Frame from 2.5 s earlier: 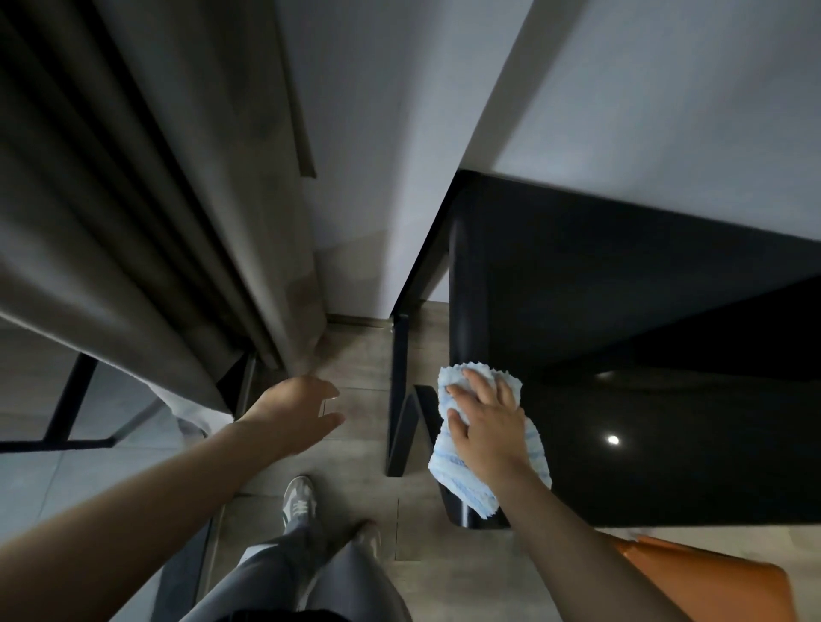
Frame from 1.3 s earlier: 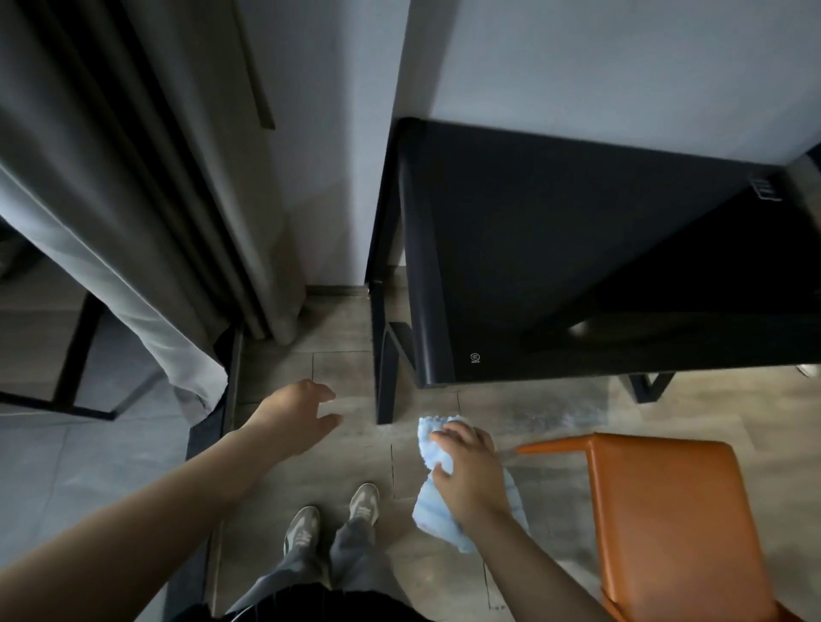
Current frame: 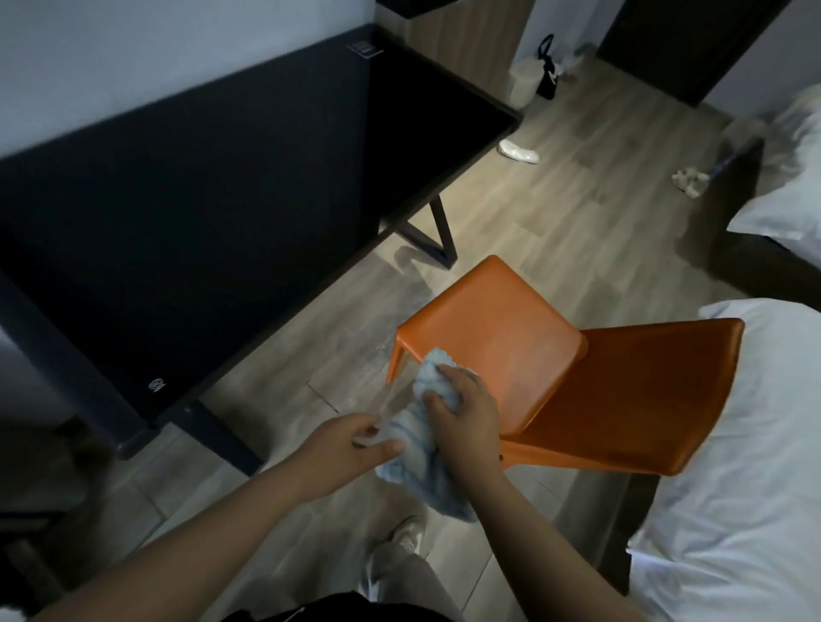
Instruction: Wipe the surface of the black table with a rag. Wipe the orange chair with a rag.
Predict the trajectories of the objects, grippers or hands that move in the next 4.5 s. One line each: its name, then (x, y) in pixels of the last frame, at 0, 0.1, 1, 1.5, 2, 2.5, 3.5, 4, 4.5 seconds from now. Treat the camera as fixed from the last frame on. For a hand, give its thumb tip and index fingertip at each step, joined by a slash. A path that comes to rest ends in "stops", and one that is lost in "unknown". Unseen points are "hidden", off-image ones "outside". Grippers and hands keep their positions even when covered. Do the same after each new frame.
light blue striped rag: (421, 439) (446, 425) (530, 390) (592, 370) (621, 366) (620, 368) (677, 351) (684, 355) (617, 362)
left hand: (414, 445)/(395, 430) (443, 426)/(424, 424) (539, 391)/(538, 374) (600, 367)/(589, 352) (626, 364)/(615, 352) (626, 364)/(622, 351) (677, 345)/(681, 316) (688, 351)/(689, 332) (631, 359)/(626, 346)
right hand: (428, 394)/(436, 369) (450, 380)/(457, 358) (568, 368)/(558, 368) (675, 398)/(691, 390) (668, 396)/(691, 377) (656, 414)/(666, 390) (650, 413)/(656, 390) (644, 410)/(653, 390) (634, 415)/(641, 395)

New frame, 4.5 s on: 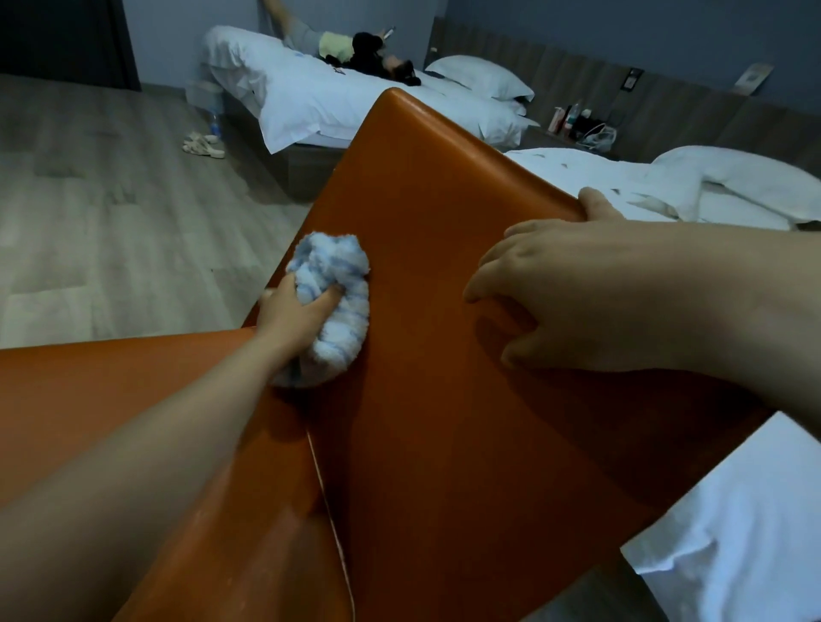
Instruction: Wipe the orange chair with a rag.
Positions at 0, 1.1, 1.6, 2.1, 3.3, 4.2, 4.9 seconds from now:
light blue striped rag: (331, 305) (298, 334) (420, 250) (469, 283) (499, 422) (522, 537) outside
left hand: (341, 279)/(315, 275) (301, 328)/(281, 329) (414, 247)/(389, 226) (475, 276)/(452, 240) (513, 405)/(492, 368) (538, 541)/(519, 468) outside/(354, 580)
right hand: (478, 339)/(435, 295) (446, 392)/(412, 329) (500, 383)/(454, 320) (603, 365)/(581, 341) (671, 484)/(699, 327) outside/(677, 476) outside

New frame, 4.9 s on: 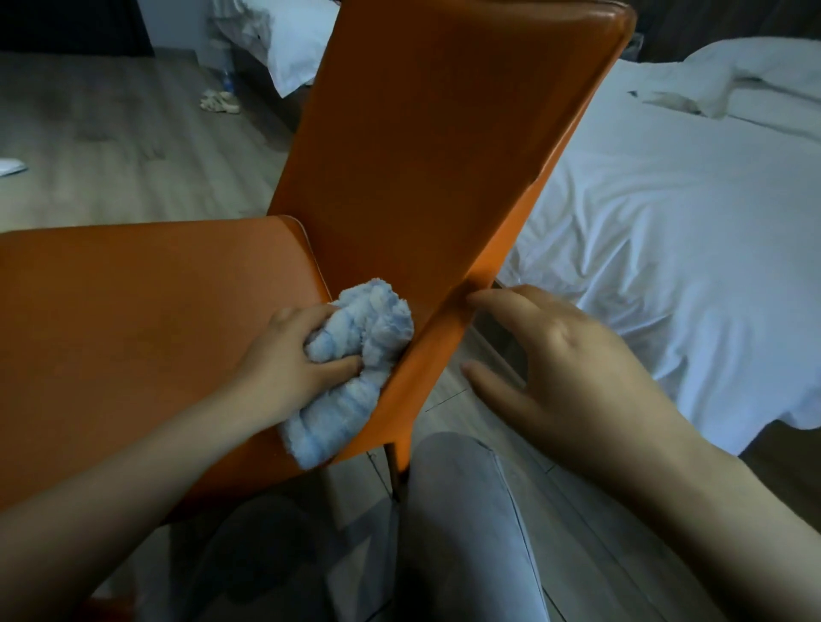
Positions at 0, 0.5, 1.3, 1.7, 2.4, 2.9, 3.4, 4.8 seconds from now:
light blue striped rag: (354, 365) (301, 366) (283, 292) (276, 273) (221, 236) (61, 240) outside (168, 282)
left hand: (372, 363)/(358, 324) (272, 362)/(248, 314) (175, 378)/(163, 346) (149, 347)/(135, 325) (122, 327)/(119, 318) outside outside (16, 403)/(8, 387)
right hand: (461, 361)/(462, 306) (310, 368)/(309, 291) (273, 322)/(282, 261) (225, 276)/(269, 241) (186, 246)/(213, 210) (19, 253)/(46, 209) outside (114, 307)/(150, 246)

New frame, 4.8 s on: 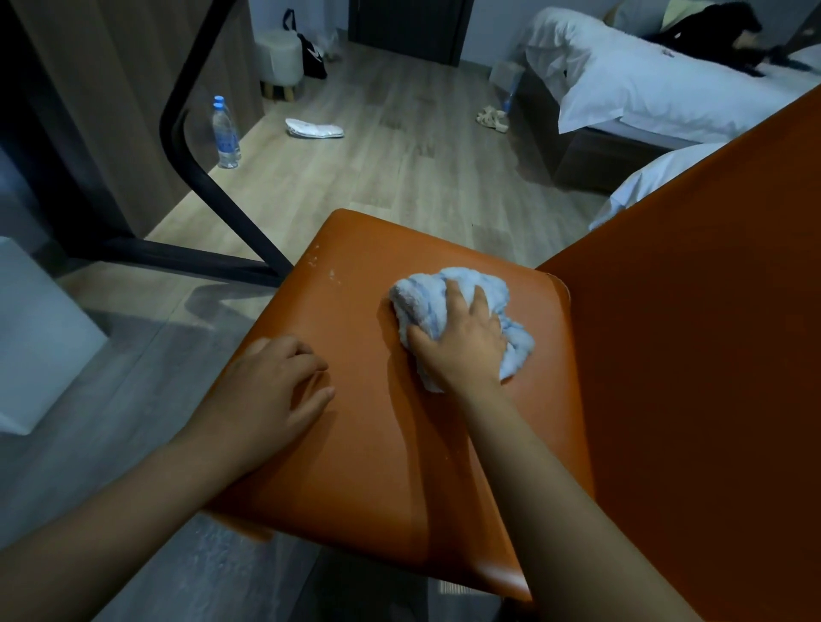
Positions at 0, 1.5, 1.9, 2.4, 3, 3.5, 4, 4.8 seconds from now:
light blue striped rag: (455, 318) (533, 377) (500, 358) (428, 323) (347, 307) (510, 372) (481, 388) (336, 335)
left hand: (335, 386)/(329, 362) (387, 443)/(380, 404) (358, 455)/(352, 419) (273, 434)/(265, 404) (229, 444)/(236, 407) (358, 488)/(352, 444) (336, 517)/(325, 470) (198, 547)/(192, 497)
right hand: (411, 323)/(455, 278) (494, 407)/(559, 360) (458, 393)/(517, 345) (366, 352)/(416, 304) (310, 361)/(321, 292) (522, 463)/(556, 399) (444, 482)/(505, 411) (257, 431)/(298, 347)

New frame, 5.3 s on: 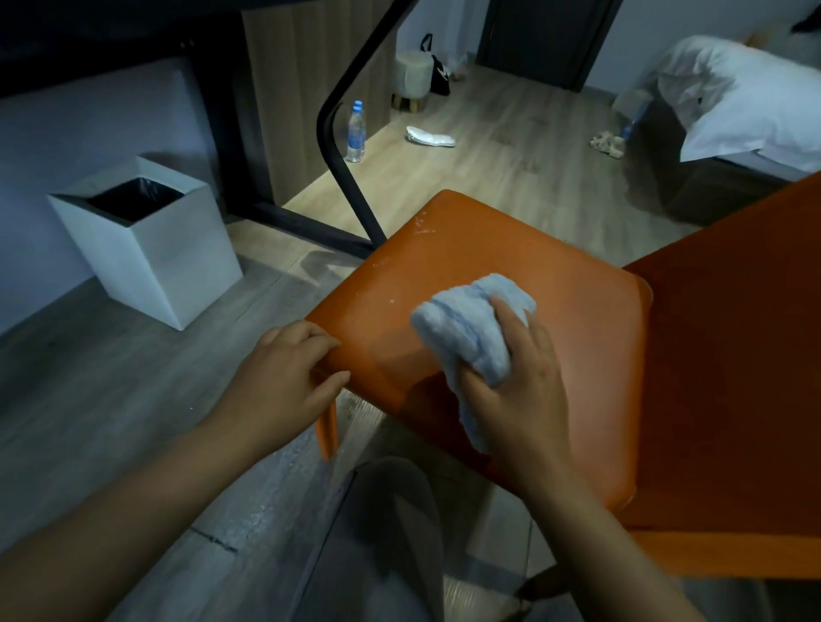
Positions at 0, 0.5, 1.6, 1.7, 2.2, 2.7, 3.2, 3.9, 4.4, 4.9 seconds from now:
light blue striped rag: (472, 340) (524, 409) (365, 335) (356, 347) (268, 465) (268, 465) (268, 465) (243, 465) (222, 419) (295, 275)
left hand: (358, 372)/(341, 344) (384, 399)/(368, 345) (253, 383)/(237, 333) (259, 372)/(241, 318) (370, 391)/(337, 310) (244, 430)/(226, 400) (206, 485)/(183, 461) (250, 477)/(225, 457) (192, 433)/(166, 439) (267, 283)/(237, 279)
right hand: (461, 359)/(495, 294) (500, 472)/(565, 394) (301, 337)/(351, 276) (357, 319)/(387, 270) (461, 327)/(478, 304) (331, 361)/(329, 333) (241, 439)/(235, 419) (261, 444)/(257, 419) (227, 405)/(220, 374) (355, 313)/(345, 284)

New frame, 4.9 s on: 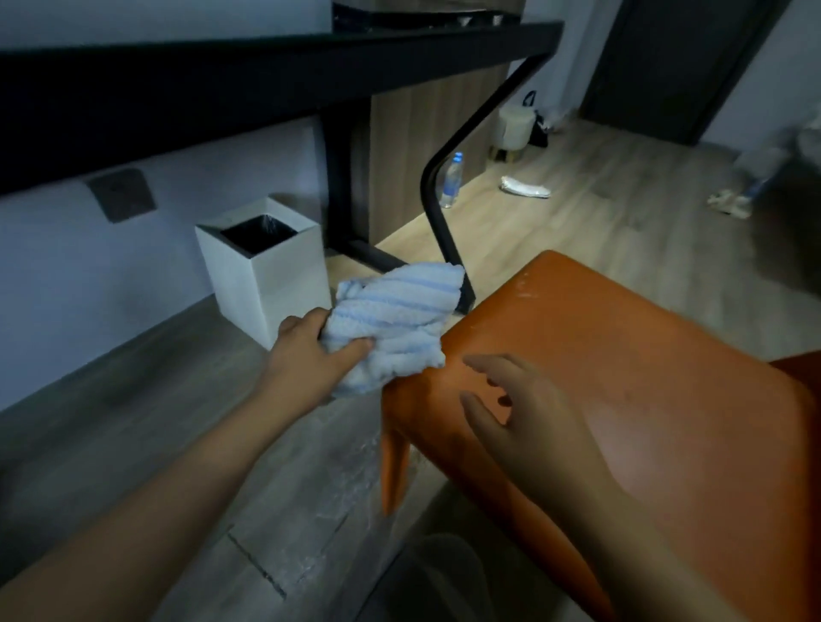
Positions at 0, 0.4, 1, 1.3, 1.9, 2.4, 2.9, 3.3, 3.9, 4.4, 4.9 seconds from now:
light blue striped rag: (391, 324) (495, 286) (566, 275) (567, 277) (513, 323) (452, 376) (381, 443) (485, 526) outside outside hidden
left hand: (370, 338)/(342, 328) (483, 281)/(455, 270) (580, 257)/(547, 234) (572, 271)/(545, 235) (515, 325)/(486, 278) (440, 391)/(421, 344) (308, 481)/(302, 470) outside/(479, 557) outside outside outside
right hand: (461, 389)/(452, 355) (574, 354)/(578, 326) (608, 312)/(621, 296) (610, 318)/(625, 302) (609, 347)/(630, 322) (562, 406)/(590, 364) (523, 462)/(551, 393) outside/(618, 528) outside unknown

